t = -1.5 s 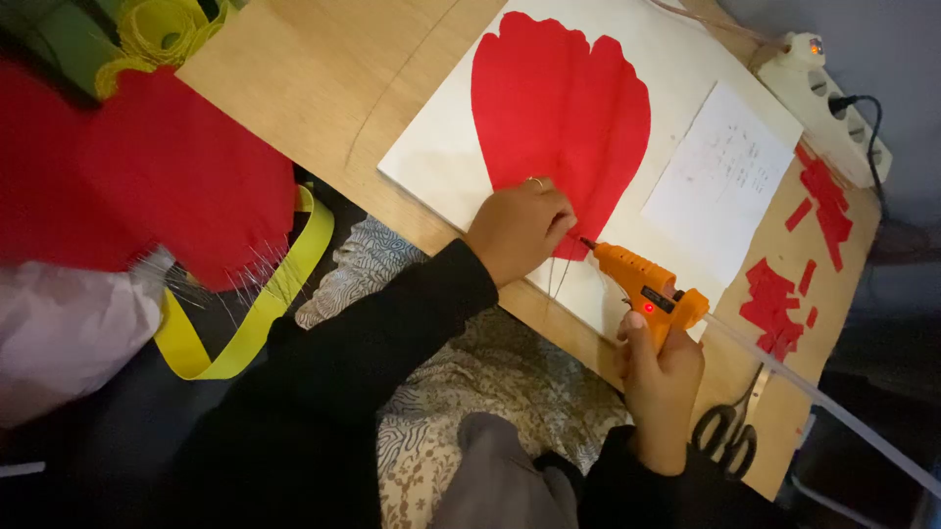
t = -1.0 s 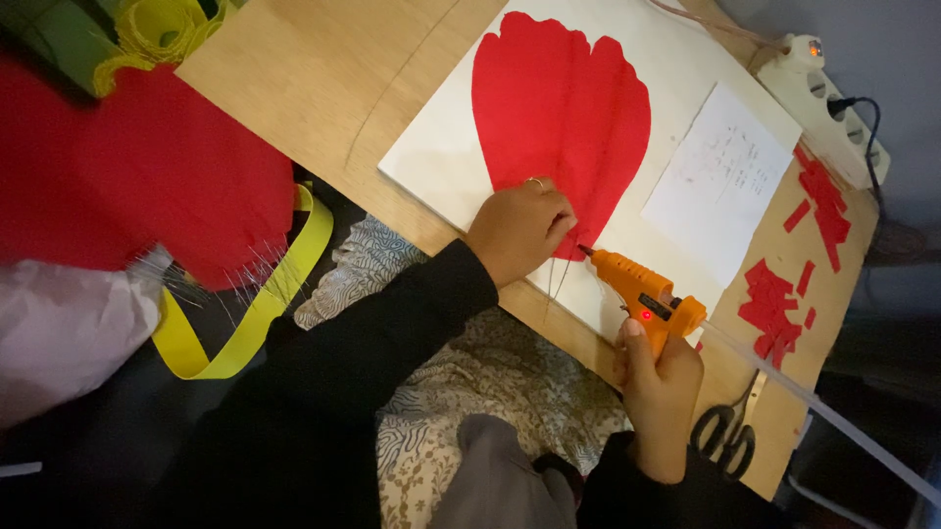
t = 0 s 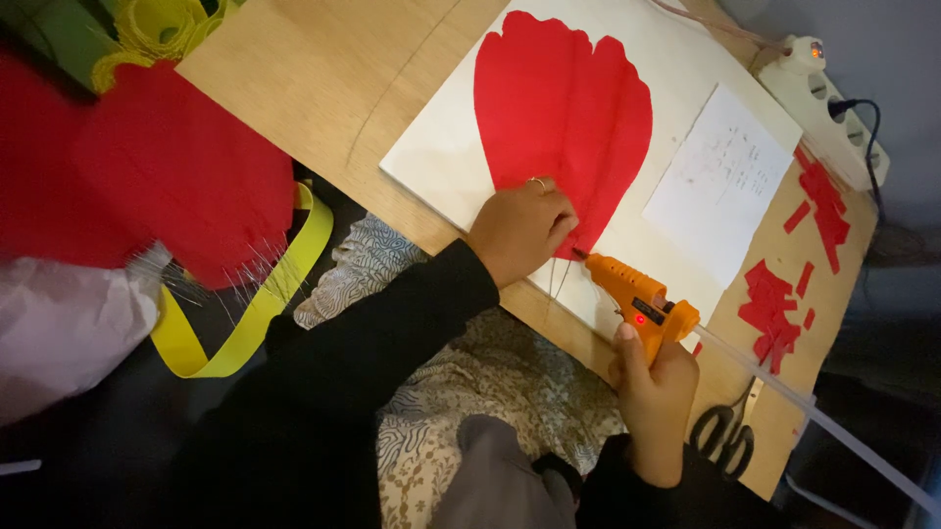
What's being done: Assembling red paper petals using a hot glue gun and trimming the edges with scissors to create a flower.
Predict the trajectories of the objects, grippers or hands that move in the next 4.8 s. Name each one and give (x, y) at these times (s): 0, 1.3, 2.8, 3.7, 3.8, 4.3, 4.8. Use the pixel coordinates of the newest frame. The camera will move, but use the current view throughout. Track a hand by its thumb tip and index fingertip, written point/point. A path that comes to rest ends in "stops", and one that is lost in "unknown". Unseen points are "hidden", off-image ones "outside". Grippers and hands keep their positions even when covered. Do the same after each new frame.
orange hot glue gun: (640, 300) (642, 302) (634, 307) (637, 311) (640, 312) (710, 311) (706, 309)
left hand: (573, 218)/(561, 222) (570, 218)/(559, 222) (571, 218)/(558, 226) (572, 217)/(562, 221) (571, 218)/(559, 221) (574, 223)/(578, 222) (572, 273)/(581, 243)
right hand: (628, 326)/(620, 367) (630, 329)/(622, 389) (620, 332)/(608, 381) (624, 337)/(613, 392) (629, 339)/(620, 385) (705, 347)/(675, 318) (709, 344)/(674, 310)

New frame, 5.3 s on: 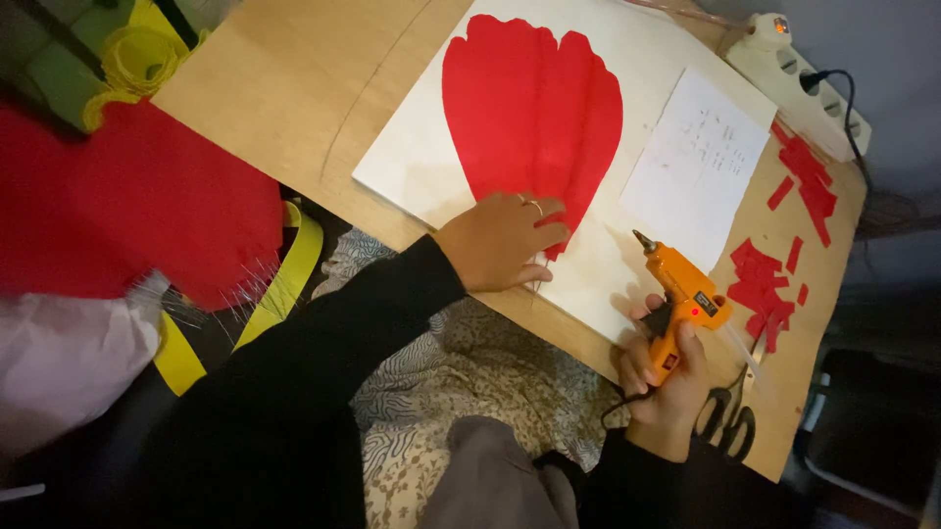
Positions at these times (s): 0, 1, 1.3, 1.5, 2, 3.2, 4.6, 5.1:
orange hot glue gun: (685, 291) (689, 291) (691, 290) (692, 290) (680, 263) (712, 253) (721, 261) (723, 260)
left hand: (552, 276)/(564, 233) (549, 209)/(563, 176) (583, 209)/(565, 188) (572, 219)/(561, 189) (559, 213)/(562, 198) (549, 228)/(558, 203) (543, 248)/(563, 189) (539, 261)/(554, 223)
right hand: (689, 325)/(652, 295) (691, 325)/(654, 295) (691, 328)/(655, 298) (691, 326)/(655, 297) (668, 286)/(643, 273) (712, 284)/(673, 257) (718, 292)/(684, 263) (720, 291)/(685, 259)

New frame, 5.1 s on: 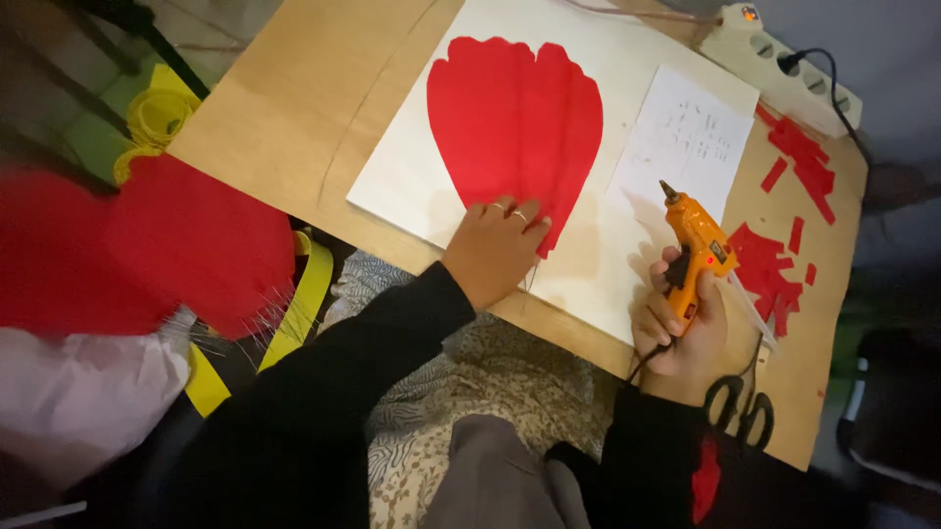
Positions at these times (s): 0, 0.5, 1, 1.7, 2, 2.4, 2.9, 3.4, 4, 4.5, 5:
orange hot glue gun: (700, 241) (699, 241) (704, 241) (698, 180) (693, 190) stops
black-handled scissors: (750, 381) (750, 381) (750, 381) (750, 381) (750, 381) (750, 373) (745, 416) (799, 453) (820, 456) (714, 378) (617, 321)
large red paper petal: (515, 140) (515, 140) (515, 140) (515, 140) (515, 140) (515, 140) (515, 140) (515, 140) (515, 140) (515, 140) (516, 159)
left hand: (531, 262)/(542, 225) (536, 302)/(545, 235) (544, 297)/(563, 224) (524, 232)/(520, 224) (496, 243)/(484, 245) (490, 252)/(477, 257) (512, 258)/(512, 257) (571, 284)/(561, 223) (539, 300)/(522, 252) (510, 275)/(502, 280) (518, 254)/(512, 265)
right hand: (709, 274)/(670, 246) (708, 274)/(670, 247) (710, 277)/(673, 248) (685, 190)/(694, 225) (705, 250)/(711, 261) (730, 395)/(761, 385) (722, 457)/(760, 432) (760, 478)/(784, 464) (764, 458)/(813, 409) (672, 420)/(721, 357) (635, 366)/(641, 305)

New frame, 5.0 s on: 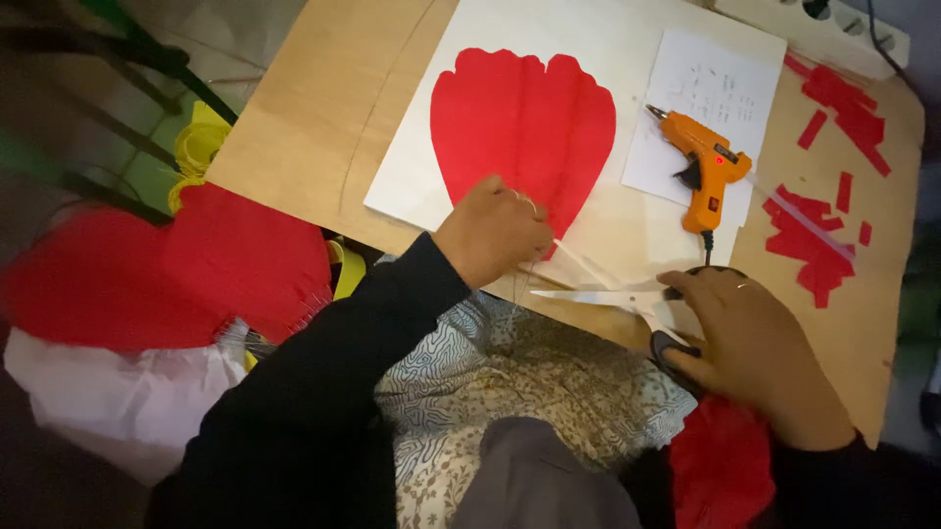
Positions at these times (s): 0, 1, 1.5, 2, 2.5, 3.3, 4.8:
black-handled scissors: (641, 301) (611, 261) (604, 254) (708, 272) (606, 368) (861, 349) (809, 312)
thin metal wire: (373, 101) (373, 101) (373, 101) (373, 101) (373, 101) (373, 101) (388, 83)
small red paper offcut: hidden hidden hidden hidden (564, 369) (755, 328) (755, 328)
left hand: (530, 242)/(523, 254) (533, 222)/(553, 201) (531, 213)/(551, 203) (525, 241)/(525, 213) (558, 370)/(543, 358) (445, 306)/(446, 303) (346, 134)/(348, 136)
right hand: (660, 345)/(661, 282) (630, 293)/(609, 234) (638, 285)/(608, 232) (636, 319)/(665, 264) (562, 377)/(594, 353) (824, 375)/(858, 365) (745, 330)/(759, 305)

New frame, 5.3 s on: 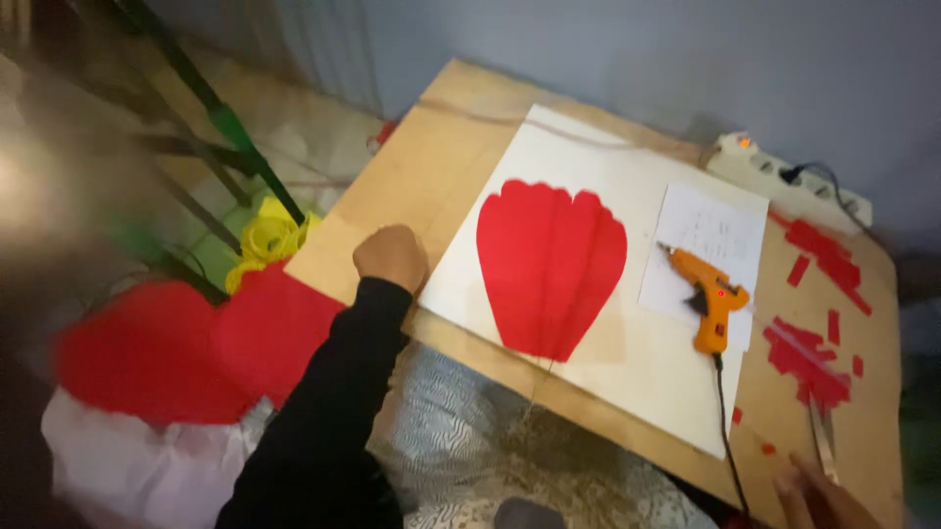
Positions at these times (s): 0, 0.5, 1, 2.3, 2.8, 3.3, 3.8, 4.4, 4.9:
thin metal wire: hidden hidden hidden (552, 174) (554, 212) (546, 231) (539, 246) (520, 256) (512, 257)
left hand: (408, 246)/(406, 251) (406, 251)/(398, 257) (426, 308)/(436, 290) (473, 419)/(455, 418) (466, 414)/(458, 411) (471, 346)/(472, 349) (494, 289)/(489, 296) (504, 258)/(513, 230) (503, 249)/(512, 233)

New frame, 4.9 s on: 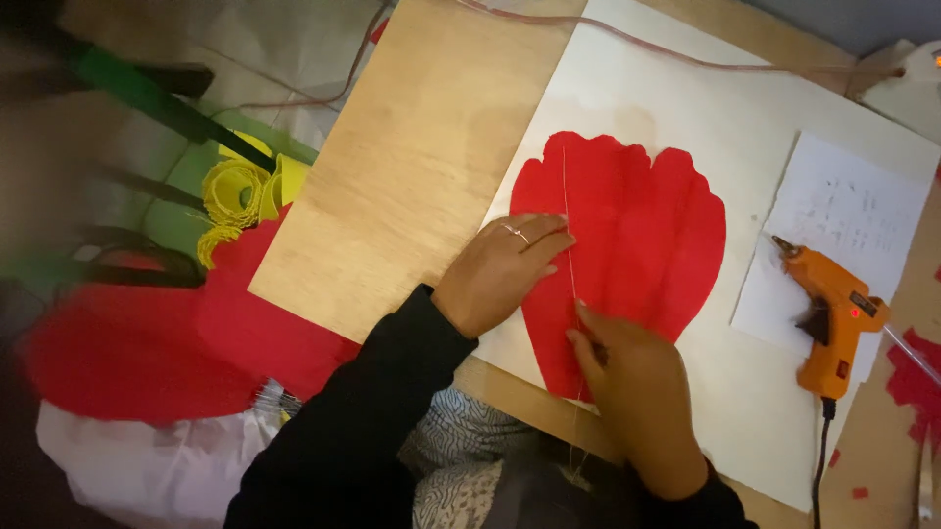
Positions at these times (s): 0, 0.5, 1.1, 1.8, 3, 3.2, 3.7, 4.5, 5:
orange hot glue gun: (842, 301) (842, 301) (842, 301) (842, 302) outside (914, 273) (669, 153) stops
thin metal wire: (575, 294) (568, 298) (564, 304) (559, 305) (559, 303) (559, 299) stops
left hand: (554, 257)/(570, 237) (574, 291)/(570, 240) (572, 304)/(569, 242) (566, 314)/(563, 240) stops
right hand: (574, 337)/(579, 308) (563, 353)/(567, 334) (550, 375)/(558, 361) (812, 349)/(836, 343) (877, 382)/(896, 312) (823, 338)/(892, 369) (648, 182)/(653, 220) (643, 175)/(644, 192) (638, 177)/(642, 200)

